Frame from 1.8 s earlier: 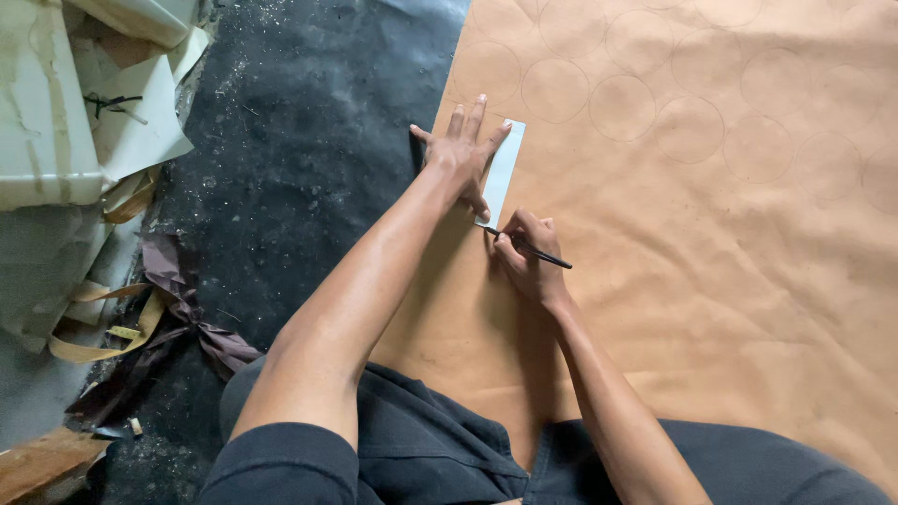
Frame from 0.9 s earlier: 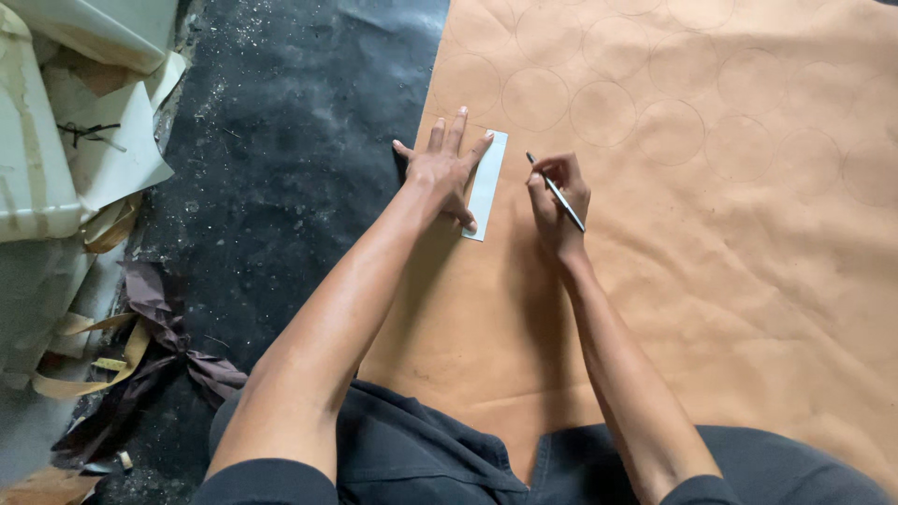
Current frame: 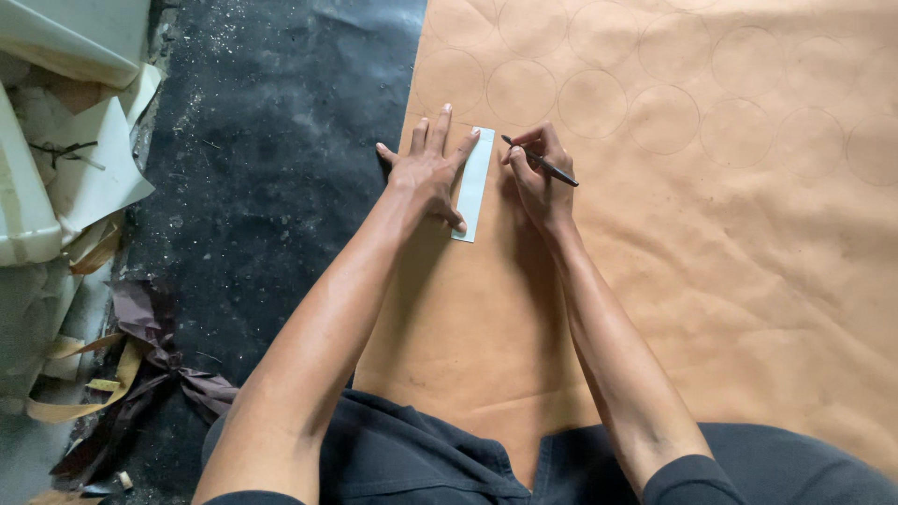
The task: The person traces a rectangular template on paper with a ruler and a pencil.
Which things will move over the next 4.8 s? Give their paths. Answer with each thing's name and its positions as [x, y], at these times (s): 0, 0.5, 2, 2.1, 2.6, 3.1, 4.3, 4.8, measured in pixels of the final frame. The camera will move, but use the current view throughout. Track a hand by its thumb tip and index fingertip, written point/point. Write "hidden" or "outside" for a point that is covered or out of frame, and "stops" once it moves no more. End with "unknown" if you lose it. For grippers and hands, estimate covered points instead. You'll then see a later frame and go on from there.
black pen: [542, 161] [537, 157] [534, 157] [533, 157] [526, 160] [528, 160] [511, 155] [511, 155]
right hand: [515, 150]/[513, 142] [511, 145]/[509, 138] [509, 145]/[507, 139] [508, 145]/[505, 139] [503, 142]/[502, 146] [507, 141]/[506, 145] [489, 150]/[494, 133] [491, 149]/[497, 131]

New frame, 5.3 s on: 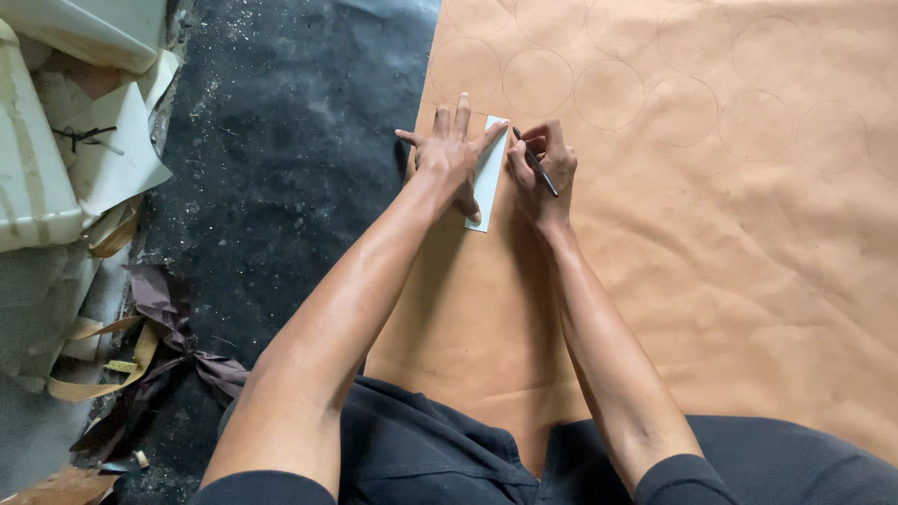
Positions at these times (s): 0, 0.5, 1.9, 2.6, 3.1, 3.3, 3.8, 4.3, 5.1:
white rectangular template strip: [488, 174] [488, 174] [488, 174] [490, 174] [490, 173] [490, 172] [487, 175] [488, 184] [507, 179]
black pen: [536, 164] [533, 157] [513, 191] [505, 250] [501, 268] [501, 269] [529, 261] [521, 172] [538, 190]
left hand: [477, 226]/[506, 124] [479, 230]/[507, 123] [478, 231]/[506, 120] [474, 232]/[506, 119] [475, 231]/[507, 119] [474, 232]/[507, 119] [478, 231]/[504, 120] [476, 230]/[504, 122] [460, 200]/[466, 163]
right hand: [519, 145]/[524, 139] [516, 135]/[518, 139] [500, 175]/[508, 176] [484, 232]/[497, 232] [482, 253]/[490, 256] [482, 250]/[491, 255] [513, 242]/[510, 229] [497, 195]/[495, 164] [506, 196]/[513, 169]

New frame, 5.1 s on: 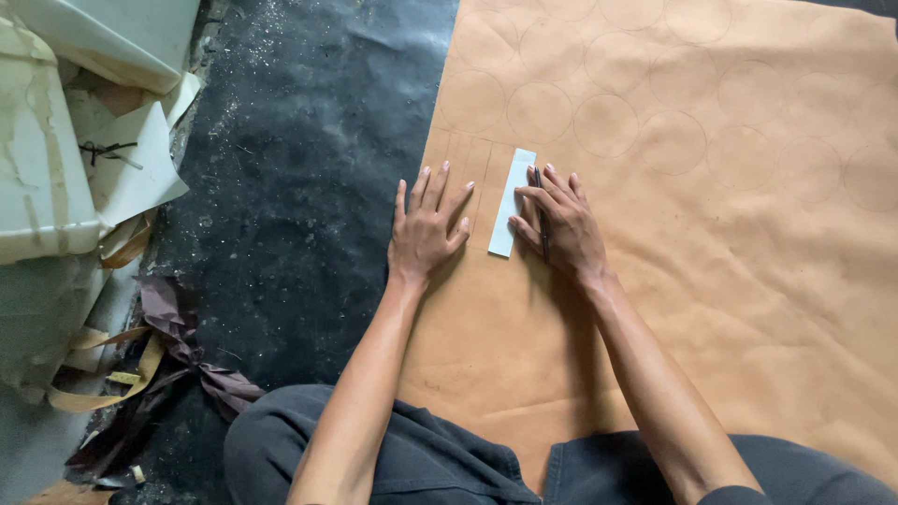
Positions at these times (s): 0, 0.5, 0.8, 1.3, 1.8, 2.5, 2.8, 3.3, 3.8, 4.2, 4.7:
black pen: [542, 213] [544, 215] [544, 216] [544, 216] [542, 214] [543, 214] [555, 205] [578, 118] [570, 123] stops
left hand: [467, 220]/[473, 187] [466, 222]/[474, 186] [465, 222]/[473, 187] [465, 222]/[475, 186] [501, 224]/[515, 180] [502, 258]/[518, 186] stops
right hand: [512, 218]/[518, 193] [515, 218]/[518, 194] [515, 218]/[520, 194] [514, 216]/[518, 194] [512, 217]/[517, 194] [515, 219]/[521, 197] [527, 204]/[528, 182] [543, 126]/[536, 123] [536, 137]/[534, 137] stops

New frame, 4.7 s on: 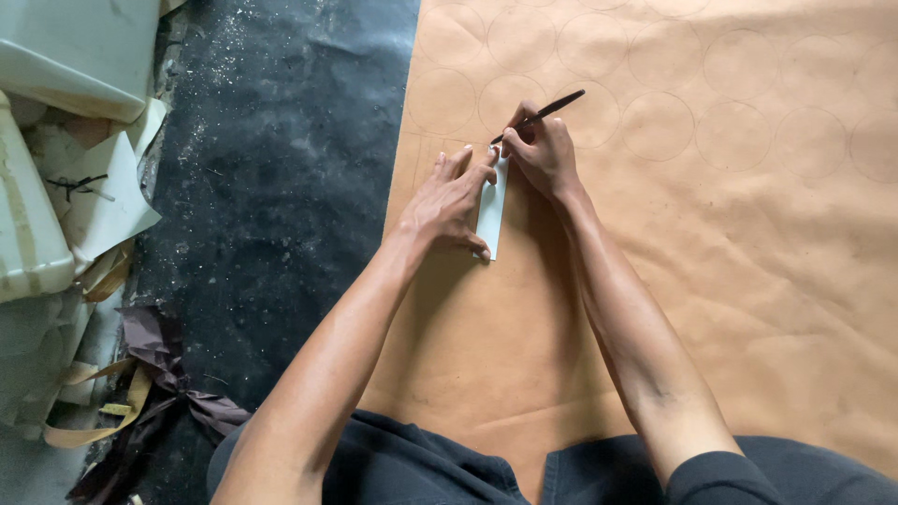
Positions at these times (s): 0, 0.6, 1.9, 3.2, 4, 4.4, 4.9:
black pen: [539, 116] [539, 116] [543, 115] [550, 113] [569, 123] [572, 150] [558, 152]
left hand: [488, 261]/[492, 188] [488, 264]/[492, 188] [485, 263]/[497, 185] [487, 263]/[497, 184] [487, 265]/[501, 159] [482, 265]/[502, 161] [491, 207]/[510, 168]
right hand: [504, 134]/[505, 137] [507, 135]/[507, 137] [509, 132]/[507, 133] [520, 135]/[520, 135] [531, 138]/[531, 140] [535, 154]/[534, 152] [526, 154]/[526, 151]

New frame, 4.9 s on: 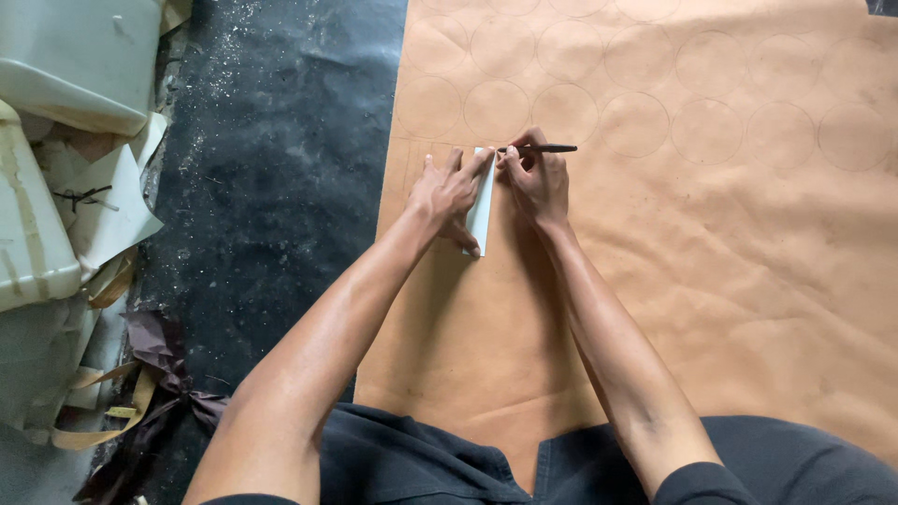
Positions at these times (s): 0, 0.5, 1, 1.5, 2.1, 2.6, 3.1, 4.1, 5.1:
black pen: [539, 149] [537, 152] [530, 159] [518, 193] [513, 236] [511, 241] [513, 240] [504, 240] [515, 260]
left hand: [477, 203]/[494, 166] [473, 197]/[494, 172] [464, 249]/[491, 165] [474, 195]/[493, 167] [471, 182]/[489, 157] [464, 209]/[485, 168] [459, 205]/[484, 171] [459, 237]/[486, 166] [462, 197]/[487, 172]
right hand: [509, 151]/[509, 149] [507, 152]/[506, 151] [503, 159]/[501, 162] [496, 193]/[499, 200] [487, 243]/[493, 244] [485, 253]/[487, 255] [488, 253]/[488, 256] [478, 238]/[490, 221] [476, 258]/[477, 252]

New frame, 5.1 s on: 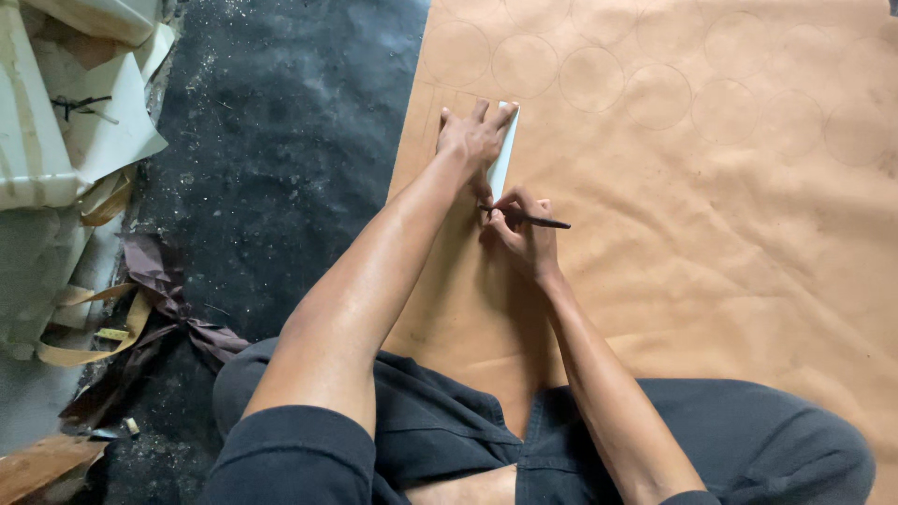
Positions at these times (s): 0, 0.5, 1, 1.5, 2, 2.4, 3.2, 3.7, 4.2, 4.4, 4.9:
white rectangular template strip: [501, 154] [500, 154] [500, 153] [501, 154] [501, 155] [500, 155] [526, 169] [524, 171] [522, 162] stops
black pen: [530, 219] [528, 217] [535, 219] [537, 219] [548, 220] [543, 221] [658, 209] [552, 195] [547, 182] stops
left hand: [488, 148]/[514, 126] [478, 199]/[509, 122] [489, 213]/[510, 116] [489, 212]/[512, 113] [490, 211]/[516, 109] [489, 212]/[515, 113] [515, 223]/[529, 127] [521, 194]/[517, 100] [446, 174]/[458, 144] stops
right hand: [492, 213]/[494, 207] [494, 212]/[499, 209] [504, 211]/[514, 221] [508, 212]/[514, 219] [516, 210]/[524, 218] [511, 215]/[519, 220] [635, 184]/[634, 176] [528, 193]/[530, 170] [520, 183]/[520, 155] stops

